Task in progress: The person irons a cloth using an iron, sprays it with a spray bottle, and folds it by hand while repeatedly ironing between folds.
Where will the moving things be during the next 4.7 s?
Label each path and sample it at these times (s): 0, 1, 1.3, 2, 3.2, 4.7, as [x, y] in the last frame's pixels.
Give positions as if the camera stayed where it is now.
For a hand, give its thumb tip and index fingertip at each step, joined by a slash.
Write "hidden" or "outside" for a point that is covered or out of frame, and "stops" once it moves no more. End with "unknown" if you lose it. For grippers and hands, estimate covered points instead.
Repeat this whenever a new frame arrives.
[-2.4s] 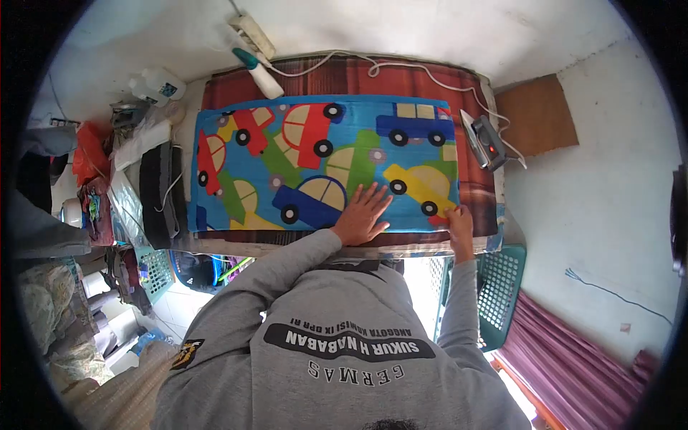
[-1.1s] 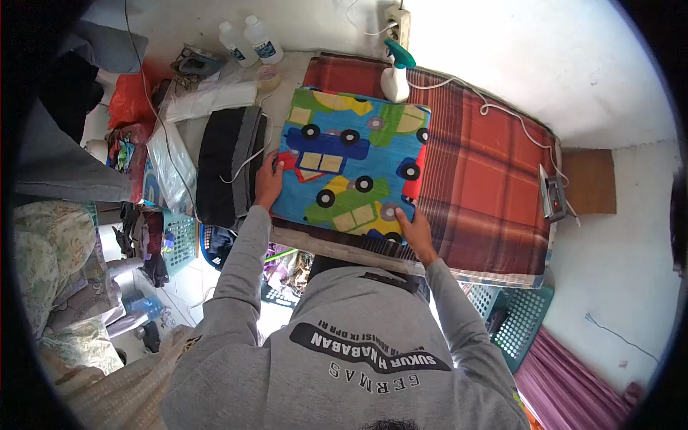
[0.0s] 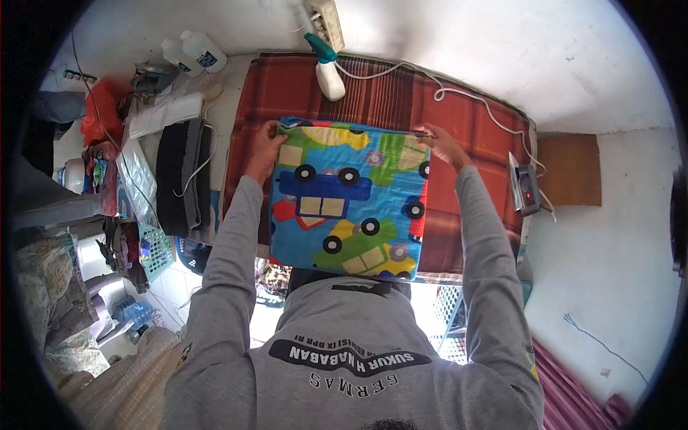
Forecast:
white spray bottle with green nozzle: [327, 71] [327, 72] [350, 146] [344, 273] [425, 249] [385, 84]
left hand: [286, 135]/[284, 123] [300, 179]/[291, 155] [271, 212]/[262, 194] [273, 256]/[267, 257] [252, 232]/[259, 235] [271, 213]/[265, 206]
right hand: [416, 141]/[411, 129] [308, 58]/[323, 36] [311, 95]/[319, 102] [303, 253]/[317, 259] [430, 200]/[424, 214] [517, 176]/[525, 178]

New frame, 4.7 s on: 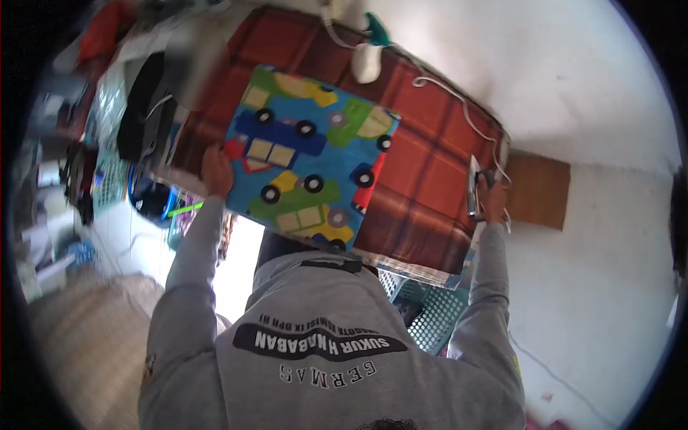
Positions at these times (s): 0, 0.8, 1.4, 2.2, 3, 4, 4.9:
grey and white corded iron: [478, 189] [346, 144] [278, 122] [239, 167] [369, 253] [306, 163] [362, 131]
left hand: [222, 153]/[219, 144] [241, 176]/[220, 161] [239, 178]/[217, 164] [211, 197]/[203, 190] [211, 189]/[209, 193] [262, 72]/[265, 59] [254, 65]/[256, 65]
right hand: [479, 176]/[488, 182] [346, 139]/[365, 128] [280, 117]/[300, 104] [241, 163]/[244, 139] [372, 257]/[380, 245] [308, 163]/[326, 163] [363, 132]/[376, 135]

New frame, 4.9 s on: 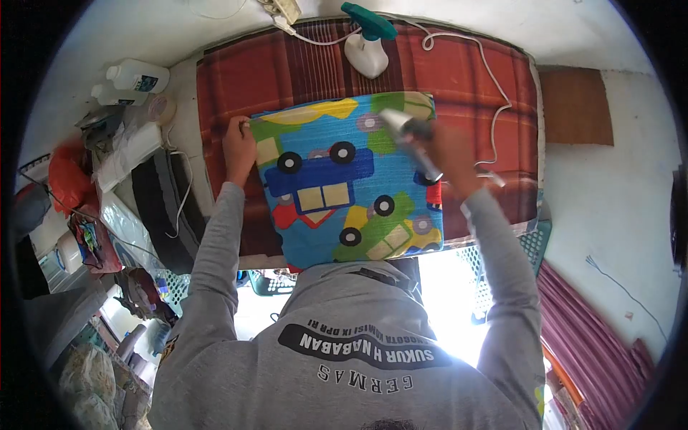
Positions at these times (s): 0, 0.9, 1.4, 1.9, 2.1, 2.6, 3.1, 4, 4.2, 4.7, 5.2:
grey and white corded iron: [411, 144] [321, 230] [462, 214] [449, 166] [446, 165] [443, 164] [444, 126] [419, 254] [451, 256] [416, 260] [491, 227]
left hand: [245, 123]/[246, 120] [250, 112]/[251, 112] [438, 101]/[437, 94] [431, 101]/[432, 93] [432, 100]/[432, 92] [436, 92]/[439, 87] [441, 92]/[437, 88] [313, 184]/[292, 155] [328, 227]/[314, 199] [325, 259]/[311, 238] [312, 274]/[317, 254]
right hand: [411, 141]/[423, 135] [305, 243]/[307, 240] [460, 207]/[467, 209] [437, 164]/[450, 169] [434, 165]/[446, 169] [432, 164]/[444, 166] [434, 121]/[448, 126] [418, 258]/[423, 245] [449, 262]/[455, 249] [405, 254]/[423, 236] [484, 216]/[495, 201]

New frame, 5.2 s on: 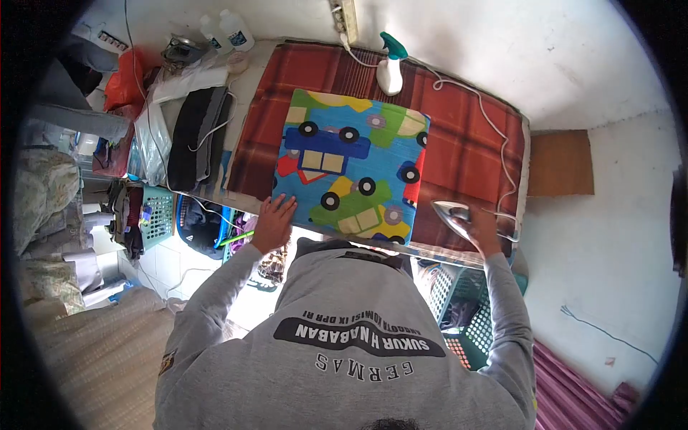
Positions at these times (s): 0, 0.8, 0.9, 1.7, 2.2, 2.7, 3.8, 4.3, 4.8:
blue car-print cloth: [353, 166] [351, 151] [355, 144] [352, 159] stops
white spray bottle with green nozzle: [390, 69] [390, 69] [390, 69] [390, 69] [390, 67] [416, 155] [379, 207] [372, 239] [394, 207]
grey and white corded iron: [457, 221] [473, 221] stops
left hand: [287, 224]/[298, 203] [303, 215]/[303, 188] [282, 196]/[281, 175] [323, 168]/[318, 143] [270, 220]/[266, 207] [266, 204]/[267, 213] [266, 204]/[267, 214] [258, 204]/[268, 212] [264, 202]/[269, 213]
right hand: [453, 220]/[466, 212] [395, 175]/[391, 170] [418, 161]/[411, 154] [396, 173]/[406, 151] [380, 56]/[390, 43] [422, 101]/[416, 115] [387, 155]/[381, 171] [336, 203]/[347, 213] [371, 164]/[375, 170]

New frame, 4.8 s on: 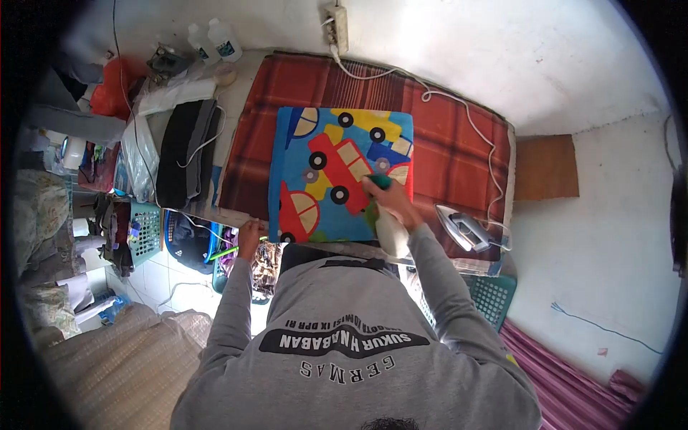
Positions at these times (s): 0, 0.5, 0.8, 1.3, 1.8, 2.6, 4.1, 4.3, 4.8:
white spray bottle with green nozzle: [388, 220] [457, 128] stops
grey and white corded iron: [463, 229] [463, 229] [463, 229] [390, 226] [323, 229] [304, 148] [361, 210] [356, 219] [371, 162]
left hand: [257, 218]/[263, 229] [276, 231]/[277, 234] [275, 229]/[274, 234] [274, 232]/[275, 233] [272, 232]/[274, 234] [296, 207]/[274, 187] [299, 196]/[290, 174] [289, 195]/[282, 173] [322, 142]/[315, 118]
right hand: [366, 180]/[369, 185] [459, 112]/[469, 106] [468, 144]/[487, 132] [388, 226]/[395, 213] [322, 235]/[335, 219] [300, 149]/[312, 135] [362, 218]/[377, 210] [359, 231]/[362, 222] [366, 167]/[380, 162]

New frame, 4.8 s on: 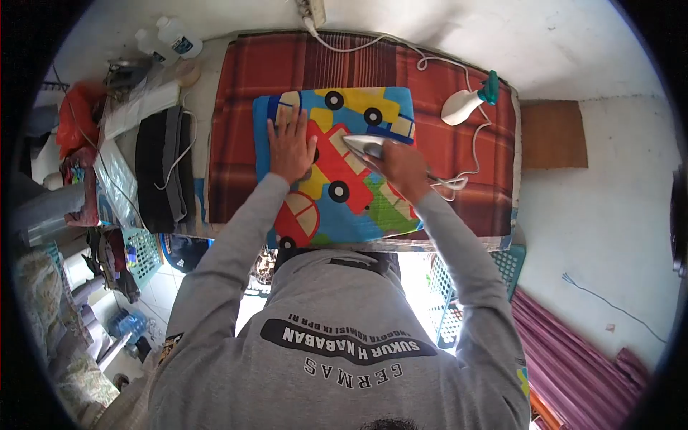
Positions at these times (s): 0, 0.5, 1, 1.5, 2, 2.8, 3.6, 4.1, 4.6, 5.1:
blue car-print cloth: [338, 167] [338, 167] [338, 167] [338, 167] [339, 165] [347, 176] [343, 152] stops
grey and white corded iron: [372, 153] [382, 110] [415, 128] [437, 234] [476, 223] stops
left hand: [310, 135]/[299, 108] [305, 123]/[291, 96] unknown
right hand: [367, 159]/[381, 150] [379, 106]/[396, 107] [411, 111]/[420, 111] [434, 242]/[444, 233] [408, 210]/[420, 211] [447, 218]/[435, 212] [434, 136]/[428, 146] [430, 129]/[426, 142] [387, 149]/[406, 129] [400, 145]/[425, 131]

